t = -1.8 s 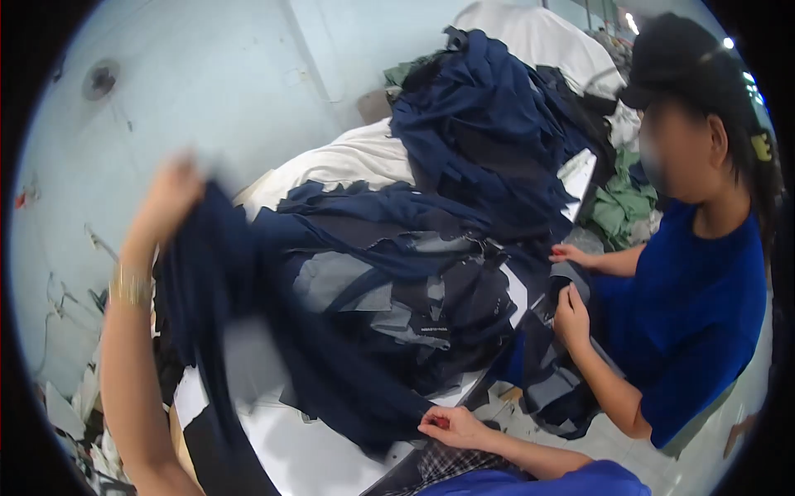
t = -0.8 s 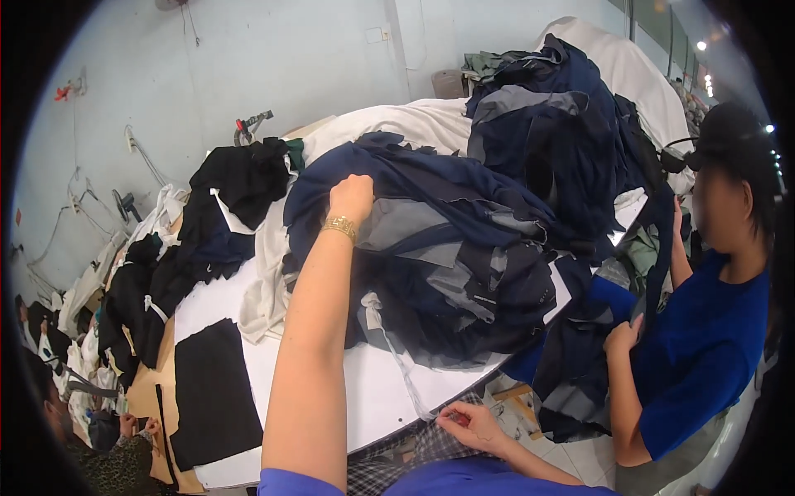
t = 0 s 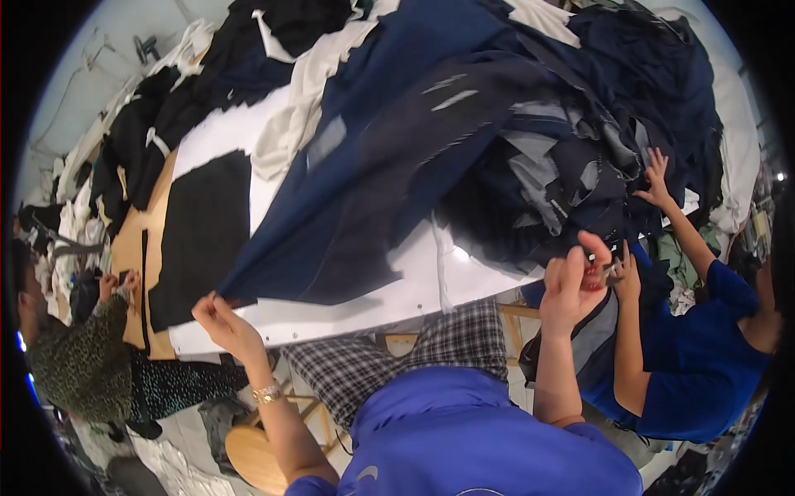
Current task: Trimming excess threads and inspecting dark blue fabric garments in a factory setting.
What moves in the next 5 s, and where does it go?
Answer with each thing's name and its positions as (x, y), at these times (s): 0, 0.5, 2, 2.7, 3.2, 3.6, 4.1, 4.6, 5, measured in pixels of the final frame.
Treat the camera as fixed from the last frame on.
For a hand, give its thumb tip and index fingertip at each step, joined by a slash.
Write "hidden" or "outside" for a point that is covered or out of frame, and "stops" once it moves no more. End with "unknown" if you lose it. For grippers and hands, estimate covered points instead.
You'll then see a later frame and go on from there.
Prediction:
navy garment with grey panels: (379, 161) (343, 263) (297, 278) (301, 266) (304, 273) (300, 280) (293, 279) (319, 248) (331, 232)
red thread snips: (593, 273) (491, 250) (460, 281) (426, 259) (421, 245) (446, 265) (412, 283) (526, 270) (616, 237)
left hand: (214, 299)/(214, 296) (263, 274)/(248, 268) (349, 272)/(345, 249) (265, 237)/(276, 236) (322, 284)/(314, 287) (344, 276)/(331, 246) (340, 278)/(337, 283) (353, 262)/(317, 248) (265, 249)/(257, 237)
right hand: (574, 251)/(580, 235) (469, 240)/(452, 235) (432, 274)/(426, 268) (382, 279)/(391, 226) (399, 244)/(399, 264) (425, 273)/(419, 291) (372, 310)/(373, 242) (472, 249)/(471, 245) (586, 207)/(584, 209)

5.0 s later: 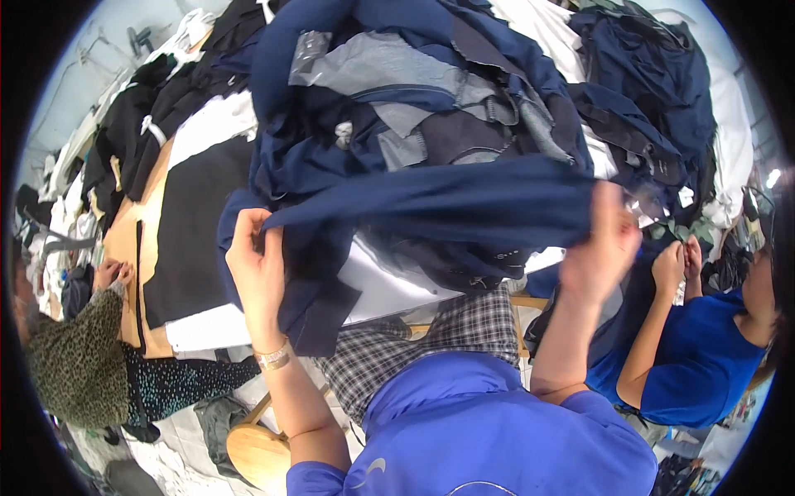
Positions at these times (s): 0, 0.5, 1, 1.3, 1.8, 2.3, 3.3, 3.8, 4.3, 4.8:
navy garment with grey panels: (354, 211) (353, 242) (337, 261) (321, 261) (314, 267) stops
red thread snips: (634, 213) (562, 250) (545, 278) (466, 263) (451, 250) (421, 275) (416, 283) (417, 284) (415, 285) (421, 292)
left hand: (277, 231)/(269, 219) (444, 205)/(435, 182) (404, 267)/(398, 259) (409, 281)/(405, 269) (399, 279)/(397, 275) (386, 275)/(389, 266) (385, 281)/(397, 273) (397, 286)/(398, 271) (394, 285)/(397, 269) (397, 285)/(400, 265)
right hand: (606, 186)/(604, 188) (520, 241)/(523, 231) (502, 286)/(500, 244) (434, 281)/(434, 260) (430, 263)/(423, 270) (414, 287)/(405, 260) (410, 294)/(399, 261) (423, 276)/(403, 248) (419, 281)/(402, 250) (423, 274)/(403, 248)

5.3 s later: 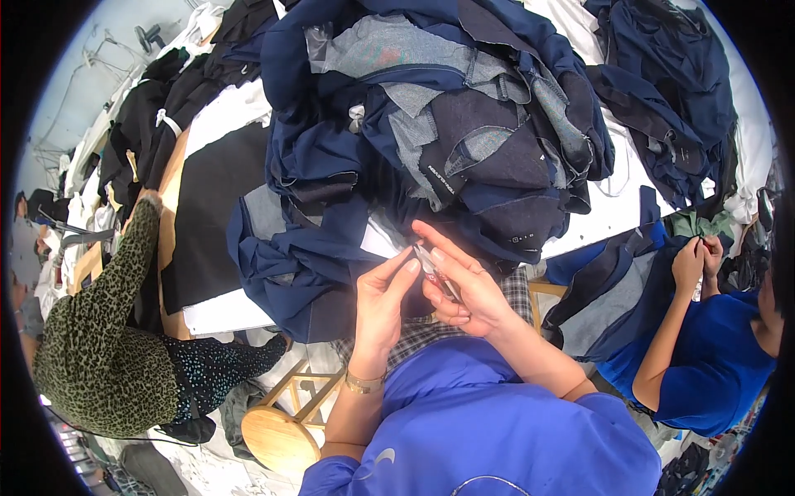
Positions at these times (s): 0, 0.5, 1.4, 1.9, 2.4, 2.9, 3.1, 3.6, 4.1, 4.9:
red thread snips: (436, 273) (443, 257) (432, 267) (442, 262) (433, 269) (438, 271) (438, 270) (439, 275) (438, 272) (436, 267)
right hand: (438, 255)/(419, 227) (445, 245)/(432, 213) (437, 260)/(423, 229) (449, 252)/(436, 218) (437, 266)/(424, 233) stops

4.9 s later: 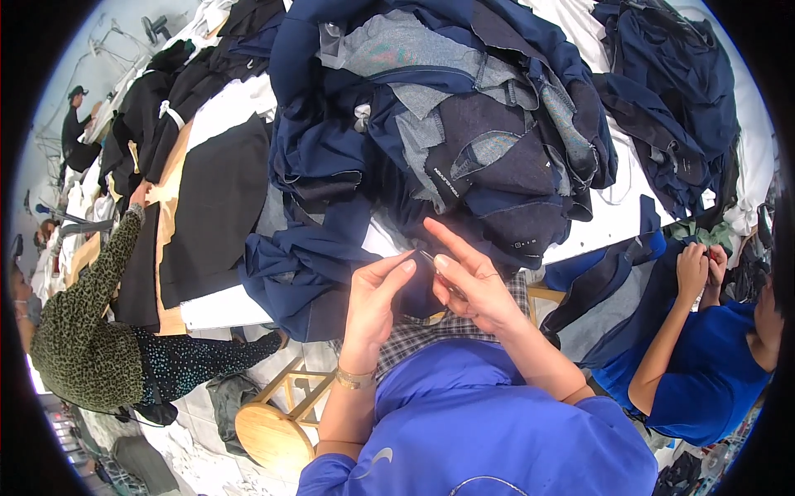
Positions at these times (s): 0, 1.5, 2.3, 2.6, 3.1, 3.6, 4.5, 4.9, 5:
red thread snips: (437, 268) (437, 263) (436, 267) (436, 267) (438, 269) (465, 244) (458, 257) (439, 276) (452, 262)
right hand: (441, 259)/(431, 226) (442, 258)/(425, 225) (442, 263)/(421, 231) (442, 262)/(421, 231) (442, 262)/(420, 230) (455, 236)/(436, 214) (442, 247)/(443, 236) (435, 263)/(429, 245) (438, 253)/(438, 239)

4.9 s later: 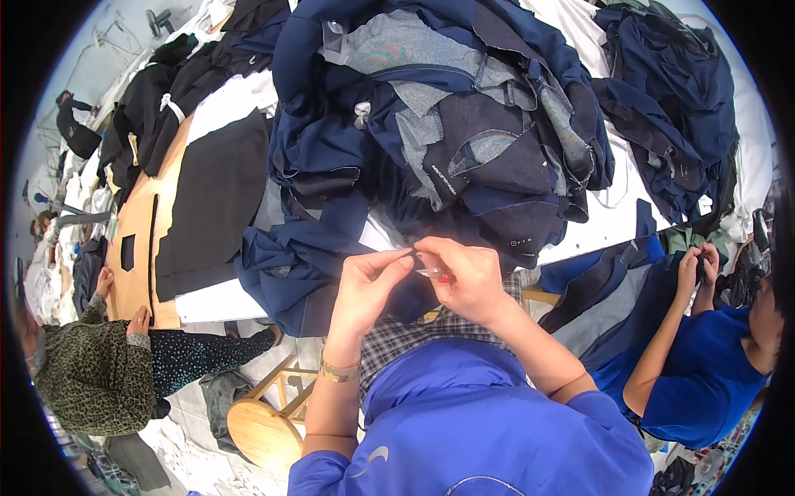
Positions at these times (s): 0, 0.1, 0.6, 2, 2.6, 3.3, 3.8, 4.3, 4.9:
navy garment with grey panels: (325, 253) (326, 252) (328, 257) (307, 259) (303, 271) (300, 267) (295, 274) (298, 268) (301, 256)
red thread snips: (436, 274) (449, 260) (431, 270) (462, 197) (464, 233) (453, 223) (411, 251) (390, 241) (399, 345)
left hand: (407, 262)/(413, 250) (408, 263)/(413, 250) (414, 269)/(417, 255) (415, 250)/(412, 241) (415, 252)/(408, 245) (404, 238)/(390, 233) (383, 255)/(365, 227) (324, 255)/(349, 244) (288, 237)/(304, 227)
right hand: (432, 261)/(427, 242) (436, 251)/(436, 236) (431, 262)/(434, 247) (439, 207)/(434, 201) (432, 231)/(445, 237) (421, 234)/(421, 228) (400, 265)/(372, 244) (365, 261)/(354, 227) (393, 331)/(380, 322)

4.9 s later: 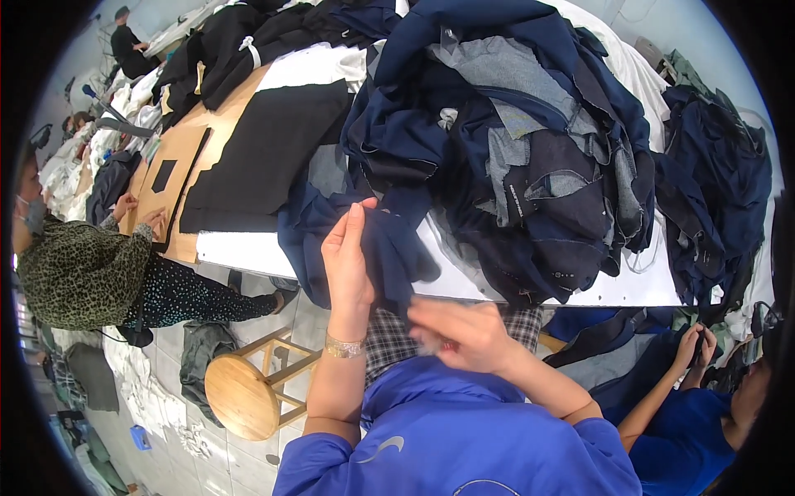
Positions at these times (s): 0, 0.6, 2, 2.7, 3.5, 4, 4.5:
navy garment with grey panels: (360, 229) (362, 245) (393, 247) (365, 240) stops
red thread snips: (435, 340) (459, 240) (504, 209) (432, 245) (434, 246) (433, 247) (435, 240)
left hand: (354, 207)/(372, 203) (330, 218)/(348, 217) (402, 240)/(420, 246) (393, 241)/(412, 243) (407, 249)/(423, 248) (420, 261)/(425, 243) (420, 262)/(427, 243)
right hand: (431, 326)/(425, 313) (430, 236)/(436, 232) (487, 200)/(493, 194) (436, 252)/(419, 228) (432, 253)/(417, 230) (432, 252)/(417, 221) (440, 244)/(425, 214)

